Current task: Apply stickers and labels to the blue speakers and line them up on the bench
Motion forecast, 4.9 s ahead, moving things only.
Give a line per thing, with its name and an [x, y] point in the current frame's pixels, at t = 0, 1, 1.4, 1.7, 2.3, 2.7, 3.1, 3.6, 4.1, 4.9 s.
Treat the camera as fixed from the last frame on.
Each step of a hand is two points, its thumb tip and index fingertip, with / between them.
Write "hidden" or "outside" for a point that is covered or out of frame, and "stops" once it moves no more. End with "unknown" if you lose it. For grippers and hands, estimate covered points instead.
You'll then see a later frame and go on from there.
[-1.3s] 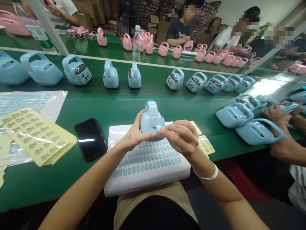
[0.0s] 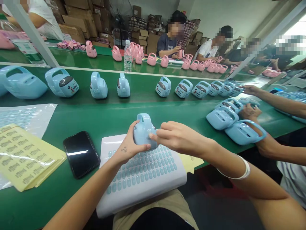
blue Mickey speaker: [145, 132] [135, 136] [136, 141] [138, 138] [140, 126] [134, 137] [140, 132] stops
left hand: [152, 144]/[140, 122] [118, 131]/[128, 120] [119, 135]/[130, 126] [120, 138]/[124, 139] [114, 130]/[125, 119] [119, 133]/[137, 119] [132, 126]/[140, 118] [133, 127]/[140, 120] [133, 126]/[142, 120] [131, 124]/[141, 120]
right hand: [158, 139]/[155, 139] [177, 143]/[181, 142] [149, 145]/[152, 147] [159, 141]/[166, 143] [153, 149]/[159, 120] [158, 135]/[148, 130] [187, 142]/[185, 143] [184, 145]/[185, 147] [183, 149]/[185, 152] [183, 148]/[186, 151]

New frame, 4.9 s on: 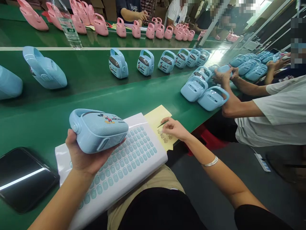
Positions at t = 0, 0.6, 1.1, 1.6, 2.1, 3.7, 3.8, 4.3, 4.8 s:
blue Mickey speaker: [99, 130] [98, 130] [98, 129] [96, 129] [88, 130] [65, 114] [61, 112] [63, 78] [64, 62]
left hand: [72, 128]/[100, 115] [70, 127]/[101, 115] [73, 126]/[102, 113] [63, 129]/[99, 116] [53, 133]/[93, 118] [64, 126]/[51, 98] [66, 120]/[46, 97] unknown
right hand: [160, 131]/[164, 132] [159, 127]/[163, 129] [158, 132]/[162, 133] [148, 127]/[152, 130] [97, 132]/[108, 135] [160, 133]/[163, 134] [160, 136]/[163, 136] [159, 133]/[162, 134] [165, 139]/[168, 139]

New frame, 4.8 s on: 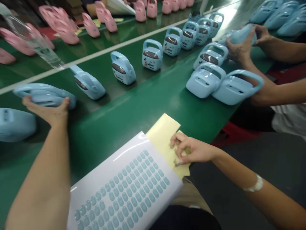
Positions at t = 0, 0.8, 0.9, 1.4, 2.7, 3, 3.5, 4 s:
blue Mickey speaker: [47, 96] [40, 105] stops
blue Mickey speaker: [88, 83] [83, 92] [76, 92] [93, 146] outside outside outside outside
thin metal tweezers: hidden [173, 142] [173, 141] [178, 158] hidden hidden hidden hidden
left hand: [71, 100]/[31, 95] [89, 90]/[95, 82] [88, 93]/[87, 84] [94, 114]/[96, 112] [115, 170]/[126, 159] [99, 165]/[106, 156] [83, 202]/[105, 177] outside/[84, 163]
right hand: [178, 167]/[181, 163] [177, 156]/[184, 155] [178, 156]/[184, 154] [191, 176]/[191, 160] unknown

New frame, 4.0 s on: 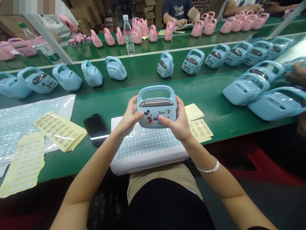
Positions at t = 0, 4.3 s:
blue Mickey speaker: [157, 109] [142, 118]
left hand: [145, 109]/[142, 94] [144, 131]/[132, 100]
right hand: [157, 117]/[169, 93] [184, 158]/[160, 123]

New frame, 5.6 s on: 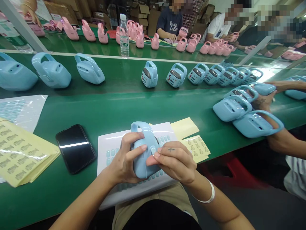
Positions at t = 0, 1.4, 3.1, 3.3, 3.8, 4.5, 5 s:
blue Mickey speaker: [145, 151] [121, 74] [118, 73] stops
blue Mickey speaker: [149, 75] [149, 75] [112, 122] [113, 123] [111, 122] [116, 122] [123, 123]
left hand: [150, 167]/[149, 149] [127, 127]/[123, 116] [93, 121]/[116, 110] [94, 121]/[116, 110] [93, 122]/[112, 111] [106, 120]/[123, 109] [102, 121]/[123, 114]
right hand: [151, 155]/[152, 159] [110, 59]/[115, 59] [192, 149]/[193, 152] [191, 150]/[191, 152] [190, 154]/[195, 155] [190, 151]/[193, 152] [134, 133]/[140, 134]

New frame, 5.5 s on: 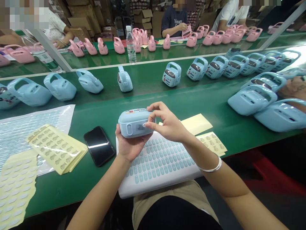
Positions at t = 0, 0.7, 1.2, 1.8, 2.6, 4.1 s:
blue Mickey speaker: [136, 123] [134, 121] [135, 120] [136, 120] [142, 126] [145, 128]
left hand: [119, 120]/[136, 114] [119, 119]/[134, 110] [122, 119]/[137, 110] [120, 120]/[138, 113] [143, 133]/[135, 114] [152, 136]/[139, 118]
right hand: [145, 124]/[149, 125] [198, 134]/[204, 135] [203, 135]/[209, 135] [152, 186]/[149, 184] [145, 167]/[141, 167] [153, 131]/[152, 134]

